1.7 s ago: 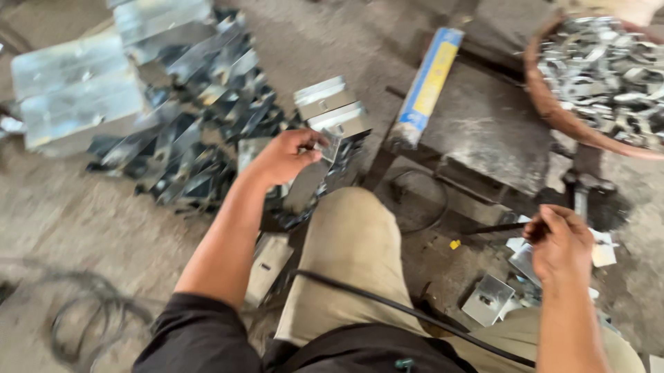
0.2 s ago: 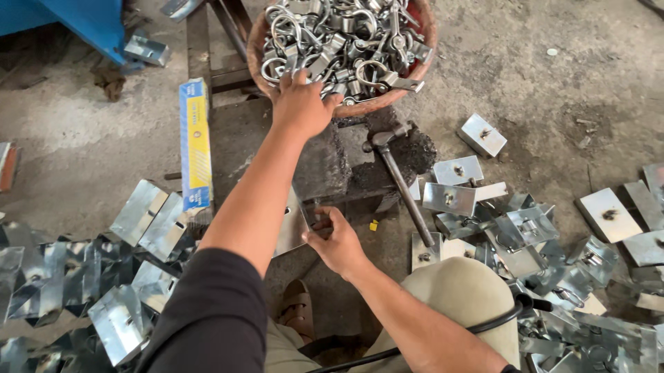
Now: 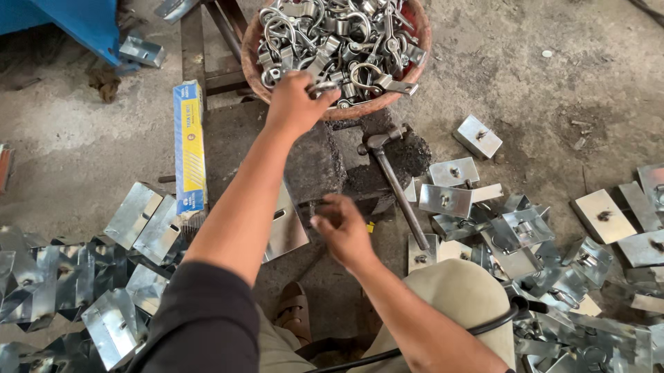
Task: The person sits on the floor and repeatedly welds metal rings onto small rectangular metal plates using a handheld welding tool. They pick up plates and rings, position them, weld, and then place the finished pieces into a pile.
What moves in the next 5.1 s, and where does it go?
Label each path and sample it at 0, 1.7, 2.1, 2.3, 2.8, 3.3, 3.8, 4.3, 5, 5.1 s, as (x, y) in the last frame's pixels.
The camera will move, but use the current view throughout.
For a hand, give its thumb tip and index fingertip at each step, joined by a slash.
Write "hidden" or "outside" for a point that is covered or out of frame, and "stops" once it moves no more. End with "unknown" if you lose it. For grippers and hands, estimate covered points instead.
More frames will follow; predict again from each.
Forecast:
slotted rectangular metal plate: (283, 220) (289, 208) (292, 217) (294, 214) (281, 225) (254, 180) (271, 176) (271, 169) stops
metal ring with clip: (324, 90) (268, 186) (275, 210) (277, 211) (261, 216) hidden hidden hidden hidden hidden
ball-peen hammer: (395, 183) (338, 236) (325, 199) (354, 189) (389, 176) (389, 197) stops
black welding electrode holder: (528, 307) hidden hidden hidden hidden hidden hidden (541, 284) (338, 194) (336, 196)
left hand: (337, 98)/(318, 102) (260, 171)/(259, 164) (270, 189)/(260, 169) (265, 195)/(259, 176) (242, 192)/(239, 188) (260, 216)/(252, 201) (259, 170)/(252, 169) (254, 164)/(255, 161) stops
right hand: (315, 218)/(328, 196) (340, 240)/(347, 216) (345, 234)/(359, 222) (380, 220)/(394, 201) (401, 206)/(413, 190) (412, 204)/(427, 187) (540, 291)/(574, 289) (559, 281)/(547, 272) (369, 188)/(353, 185) (364, 190)/(350, 184)

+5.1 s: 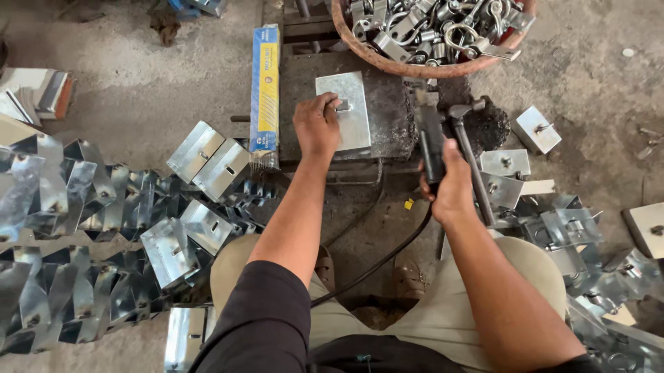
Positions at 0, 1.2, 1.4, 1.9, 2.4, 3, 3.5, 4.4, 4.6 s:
black welding electrode holder: (431, 140) (379, 126) (388, 141) (373, 137) (371, 140) (372, 141) (383, 140) (371, 137) (391, 116)
left hand: (334, 102)/(334, 98) (321, 101)/(331, 93) (326, 105)/(332, 96) (329, 99)/(329, 96) (332, 99)/(329, 97) (332, 100)/(331, 96) (330, 103)/(327, 92) (329, 96)/(316, 85) (325, 95)/(312, 87)
right hand: (452, 141)/(430, 137) (377, 143)/(389, 125) (378, 155)/(397, 135) (368, 155)/(386, 136) (363, 157)/(382, 137) (366, 156)/(379, 140) (374, 152)/(388, 131) (367, 152)/(382, 132) (394, 137)/(399, 118)

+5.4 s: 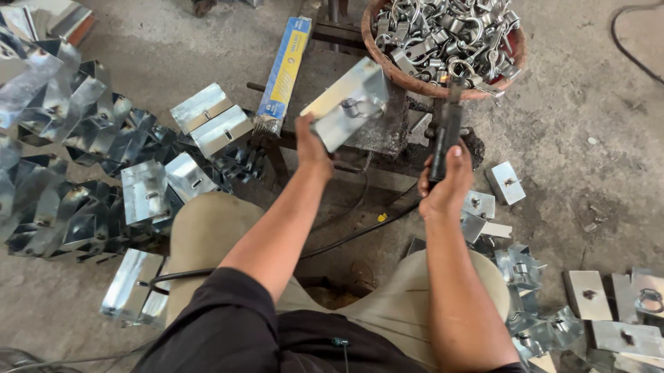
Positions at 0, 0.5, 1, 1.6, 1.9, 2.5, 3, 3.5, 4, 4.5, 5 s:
slotted rectangular metal plate: (348, 104) (360, 107) (352, 118) (362, 119) stops
black welding electrode holder: (447, 133) (455, 143) (404, 146) (372, 149) (375, 148) (384, 151) (382, 148) (380, 148) (402, 141) (434, 180) (455, 218)
thin welding rod: hidden hidden hidden hidden hidden hidden hidden hidden hidden (250, 163) (165, 190)
left hand: (314, 109)/(323, 107) (315, 137)/(357, 138) (311, 136)/(323, 85) (253, 131)/(244, 135) (258, 129)/(249, 133) (260, 127)/(252, 128) (258, 123)/(251, 128) (258, 124)/(253, 127) (254, 127)/(246, 130) (238, 209)/(223, 206) (118, 185)/(115, 193)
right hand: (457, 148)/(451, 135) (465, 155)/(457, 148) (402, 157)/(410, 148) (362, 164)/(383, 152) (364, 163)/(386, 150) (373, 162)/(392, 150) (372, 160)/(388, 149) (373, 160)/(389, 149) (405, 153)/(409, 141) (401, 207)/(421, 171) (440, 221)/(464, 202)

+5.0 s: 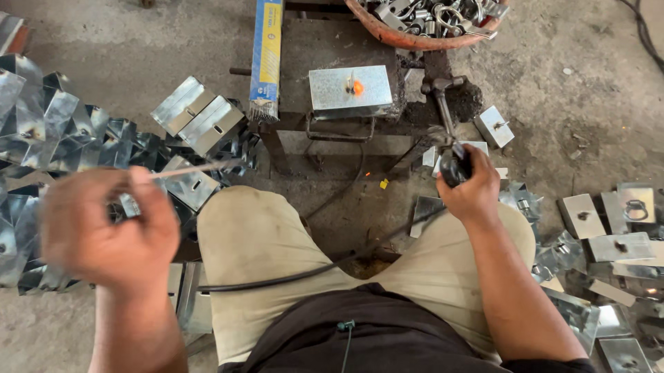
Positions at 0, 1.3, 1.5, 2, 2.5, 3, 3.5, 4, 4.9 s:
black welding electrode holder: (454, 166) (428, 182) (429, 182) (442, 185) (435, 199) (347, 210) (341, 199) (344, 196) (350, 202)
thin welding rod: (187, 171) (327, 195) (327, 196) (358, 142) (383, 111) (323, 132) (316, 127) (322, 125) (325, 130)
left hand: (138, 170)/(135, 181) (342, 196)/(347, 187) (342, 197)/(348, 186) (295, 144)/(291, 140) (317, 91)/(303, 83) (263, 94)/(260, 93) (267, 96)/(265, 95) stops
right hand: (441, 172)/(460, 150) (416, 202)/(422, 190) (416, 203)/(422, 190) (444, 202)/(430, 174) (427, 217)/(429, 184) (344, 241)/(349, 185) (339, 228)/(339, 169) (343, 220)/(339, 165) (352, 222)/(344, 176)

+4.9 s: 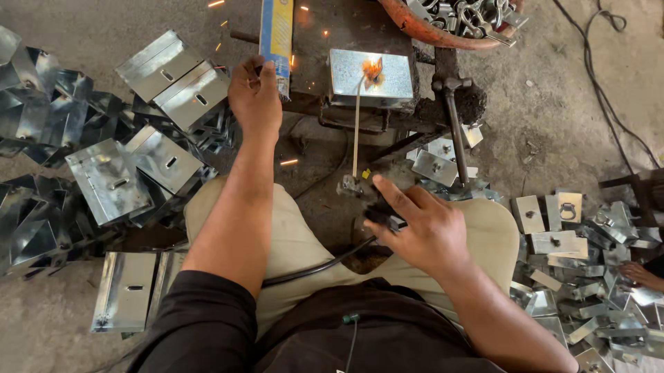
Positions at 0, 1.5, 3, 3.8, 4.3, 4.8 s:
slotted rectangular metal plate: (371, 76) (371, 76) (371, 76) (371, 76) (363, 86) (409, 82)
black welding electrode holder: (376, 205) (373, 212) (400, 195) (467, 194) (505, 262) (443, 263)
thin welding rod: (357, 124) (353, 131) (380, 98) hidden hidden hidden
left hand: (268, 64)/(264, 61) (266, 67)/(263, 64) (261, 65)/(259, 64) (270, 64)/(261, 54) (311, 123)/(313, 41) (338, 139)/(370, 94)
right hand: (370, 226)/(377, 179) (369, 231)/(373, 183) (387, 215)/(410, 171) (428, 202)/(471, 171) (522, 254)/(503, 245) (452, 262)/(440, 269)

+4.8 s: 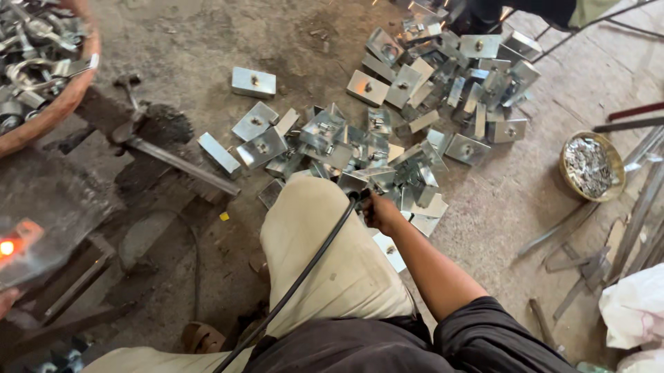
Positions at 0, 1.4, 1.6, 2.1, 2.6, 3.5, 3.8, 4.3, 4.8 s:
metal ring with clip: hidden hidden hidden hidden hidden hidden hidden (59, 45) (105, 124)
left hand: (91, 309)/(62, 249) outside outside outside outside (115, 313)/(108, 280) (127, 272)/(120, 248) (105, 43)/(72, 47) (47, 118)/(66, 118)
right hand: (368, 190)/(366, 206) (264, 140)/(267, 146) (224, 142)/(238, 152) (190, 165)/(197, 166) (172, 177)/(180, 181) (175, 200)/(181, 206) (158, 236)/(160, 232) (151, 243)/(144, 239) (151, 168)/(168, 131)

